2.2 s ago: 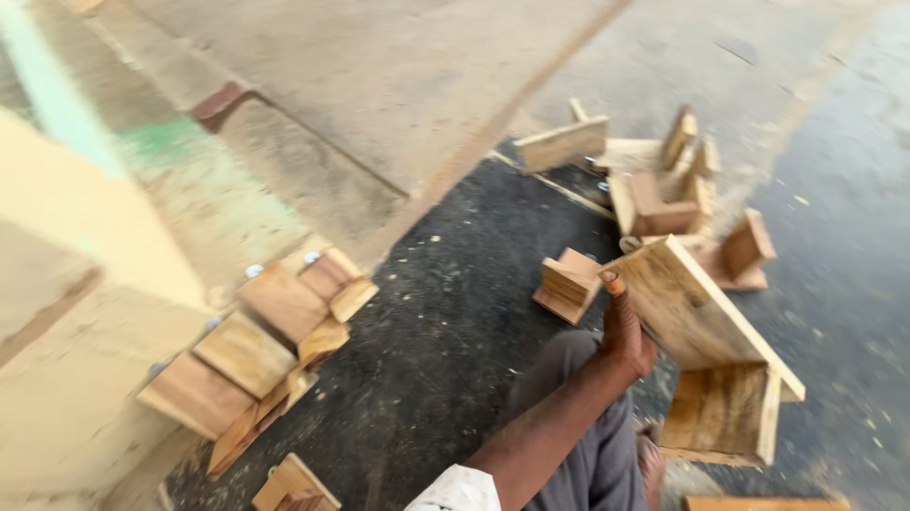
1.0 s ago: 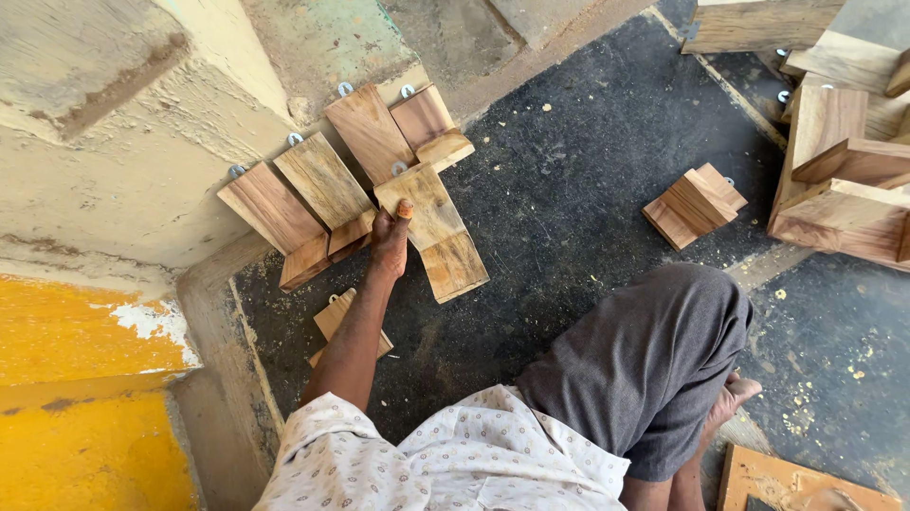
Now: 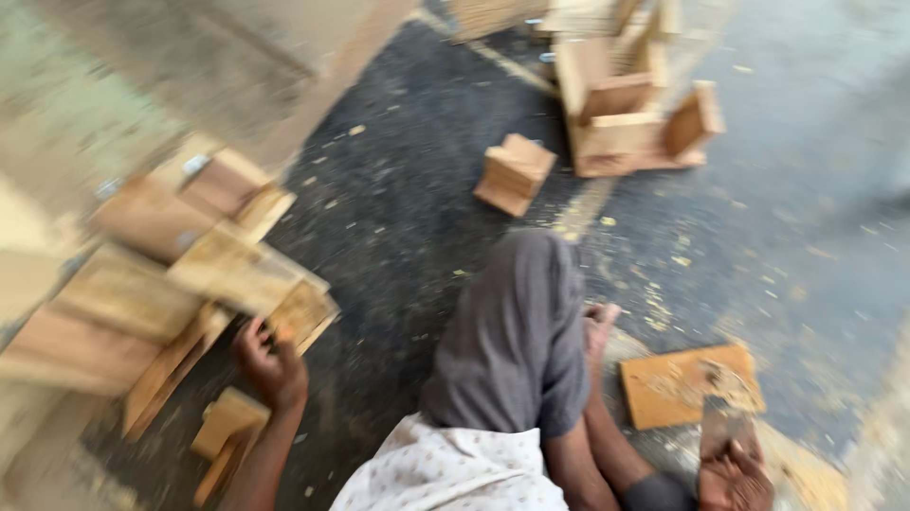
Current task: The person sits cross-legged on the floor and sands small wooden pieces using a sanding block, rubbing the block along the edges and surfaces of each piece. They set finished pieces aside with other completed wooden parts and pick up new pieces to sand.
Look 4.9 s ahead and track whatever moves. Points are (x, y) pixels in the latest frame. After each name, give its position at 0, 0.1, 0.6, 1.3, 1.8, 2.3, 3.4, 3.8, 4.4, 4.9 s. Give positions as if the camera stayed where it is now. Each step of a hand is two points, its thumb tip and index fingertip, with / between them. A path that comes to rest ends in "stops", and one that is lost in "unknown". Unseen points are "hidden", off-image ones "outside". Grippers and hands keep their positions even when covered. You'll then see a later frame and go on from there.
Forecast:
flat metal putty scraper: (727, 429) (757, 441) (771, 444) (747, 432) (711, 419) (691, 446) (715, 390) (692, 415) (730, 409) (738, 413)
left hand: (284, 320)/(260, 311) (322, 322)/(300, 307) (631, 411)/(652, 386) (605, 443)/(630, 389) (605, 443)/(631, 391) (603, 437)/(632, 391) (614, 435)/(639, 388) (620, 433)/(645, 388) (620, 434)/(646, 387) (628, 412)/(650, 385)
right hand: (598, 346)/(610, 344) (710, 406)/(723, 400) (773, 449)/(775, 434) (757, 434)/(757, 424) (727, 433)/(713, 423) (674, 433)/(684, 415) (727, 394)/(715, 384) (706, 411)/(688, 398) (750, 436)/(739, 421) (738, 426)/(721, 416)

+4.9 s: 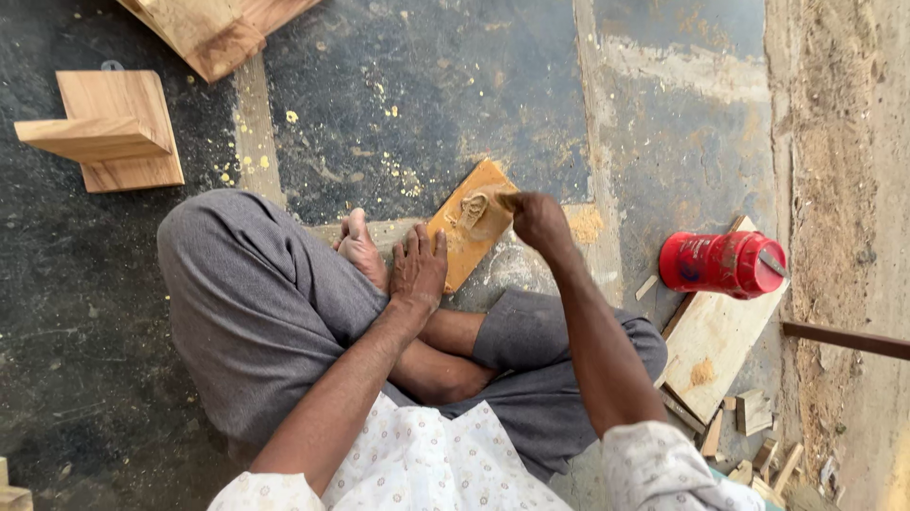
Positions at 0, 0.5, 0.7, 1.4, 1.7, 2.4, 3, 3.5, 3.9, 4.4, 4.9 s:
flat metal putty scraper: (506, 202) (494, 190) (479, 200) (488, 227) (482, 197) (491, 226) (496, 212) (497, 200) (502, 186) (497, 212) (493, 231)
left hand: (435, 263)/(437, 228) (437, 267)/(426, 220) (437, 265)/(426, 216) (443, 270)/(426, 217) (440, 258)/(427, 212) (438, 257)/(428, 217) (431, 264)/(424, 222) (432, 273)/(423, 227) (439, 277)/(425, 218) stops
right hand: (510, 212)/(497, 212) (504, 195)/(491, 192) (492, 203)/(478, 198) (498, 238)/(490, 225) (501, 197)/(482, 190) (508, 240)/(499, 229) (508, 221)/(491, 214) (503, 209)/(493, 200) (499, 192)/(491, 190) (503, 222)/(487, 215) (516, 246)/(503, 229)

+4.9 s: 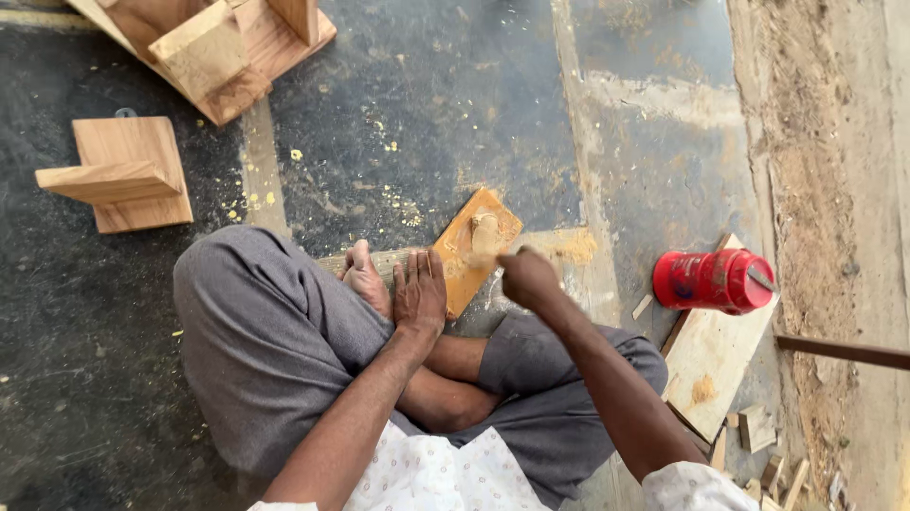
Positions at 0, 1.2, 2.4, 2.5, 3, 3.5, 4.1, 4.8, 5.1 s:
flat metal putty scraper: (491, 255) (478, 273) (492, 225) (478, 242) (499, 259) (486, 260) (472, 265) (498, 214) (478, 210)
right hand: (514, 268)/(500, 253) (501, 276)/(487, 257) (507, 238)/(498, 215) (496, 257)/(493, 226) (511, 269)/(495, 254) (497, 269)/(476, 262) (484, 256)/(463, 251) (519, 223)/(495, 211) (498, 207)/(469, 209)

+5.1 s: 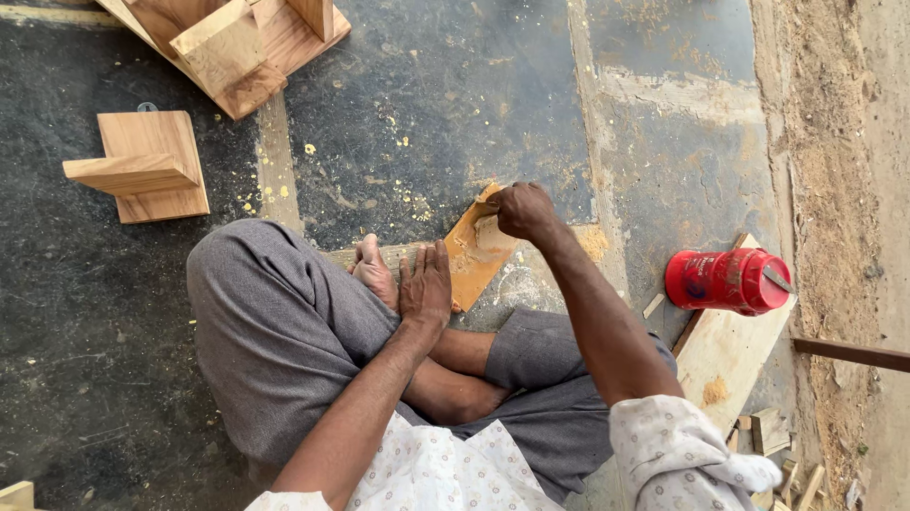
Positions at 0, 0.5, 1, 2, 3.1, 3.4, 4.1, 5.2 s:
small reddish wooden wall shelf: (145, 169) (145, 169) (145, 169) (145, 169) (433, 261) (413, 261) (428, 312) (475, 350)
flat metal putty scraper: (489, 204) (502, 220) (501, 244) (544, 253) (563, 272) (555, 262) (512, 243) (501, 252)
left hand: (443, 286)/(435, 239) (450, 283)/(440, 232) (447, 288)/(438, 236) (231, 165)/(180, 117) (370, 240)/(395, 226) (349, 237)/(385, 226) (332, 223)/(378, 248) (461, 401)/(461, 343)
right hand: (509, 202)/(481, 203) (522, 223)/(500, 219) (521, 266)/(511, 243) (550, 253)/(549, 233) (585, 264)/(580, 252) (578, 263)/(569, 246) (544, 253)/(526, 238) (531, 246)/(506, 240)

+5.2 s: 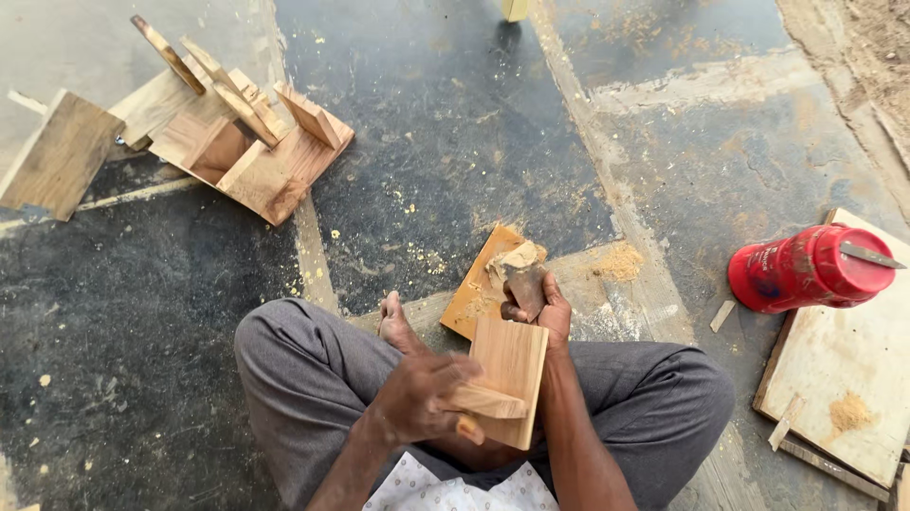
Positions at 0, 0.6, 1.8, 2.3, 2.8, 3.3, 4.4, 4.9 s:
small reddish wooden wall shelf: (498, 383) (409, 293) (472, 350) (479, 325) (452, 330) (414, 342) (435, 329) (453, 321)
flat metal putty scraper: (525, 281) (545, 263) (522, 284) (537, 261) (527, 271) (554, 272) (554, 246) (559, 253)
left hand: (476, 436)/(472, 376) (379, 302)/(396, 303) (425, 317)/(402, 297) (392, 285)/(422, 301) (371, 272)/(389, 268) (339, 274)/(360, 309) (361, 295)/(417, 267) (390, 371)/(410, 311)
right hand: (555, 269)/(527, 269) (582, 265)/(554, 247) (547, 281)/(535, 280) (572, 261)/(549, 257) (567, 273)/(539, 255) (590, 280)/(563, 254) (593, 259)/(572, 234) (601, 266)/(575, 236)

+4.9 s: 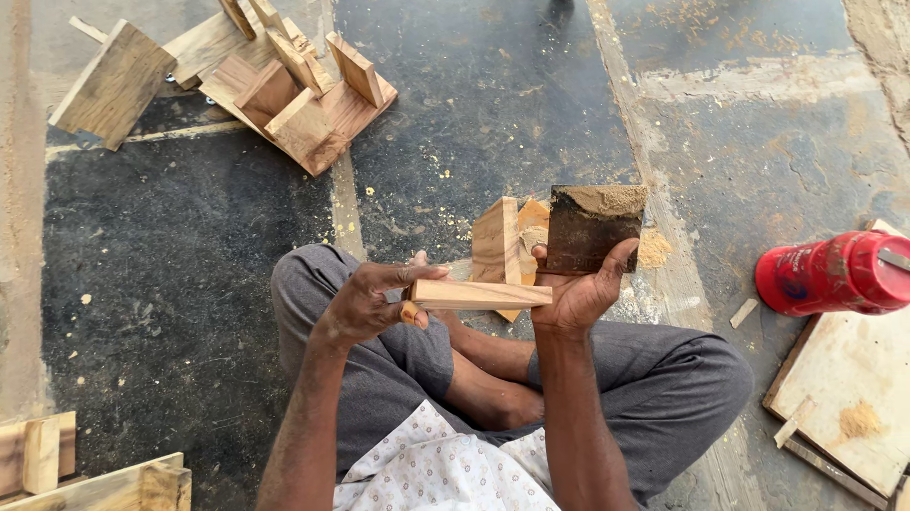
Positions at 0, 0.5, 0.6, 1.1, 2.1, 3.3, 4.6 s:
small reddish wooden wall shelf: (486, 280) (485, 279) (476, 281) (444, 226) (476, 228) (477, 239) (445, 228)
flat metal putty scraper: (594, 229) (589, 235) (578, 236) (551, 222) (524, 225) (512, 236) (615, 262)
left hand: (420, 321)/(443, 268) (414, 271)/(439, 242) (408, 245)/(432, 238) (345, 182)/(383, 209) (400, 202)/(432, 220) (394, 193)/(419, 217) (357, 191)/(385, 217)
right hand: (637, 244)/(612, 214) (630, 251)/(603, 218) (617, 250)/(590, 219) (571, 224)/(554, 202) (495, 246)/(483, 239) (522, 240)/(513, 230) (628, 262)/(630, 239)

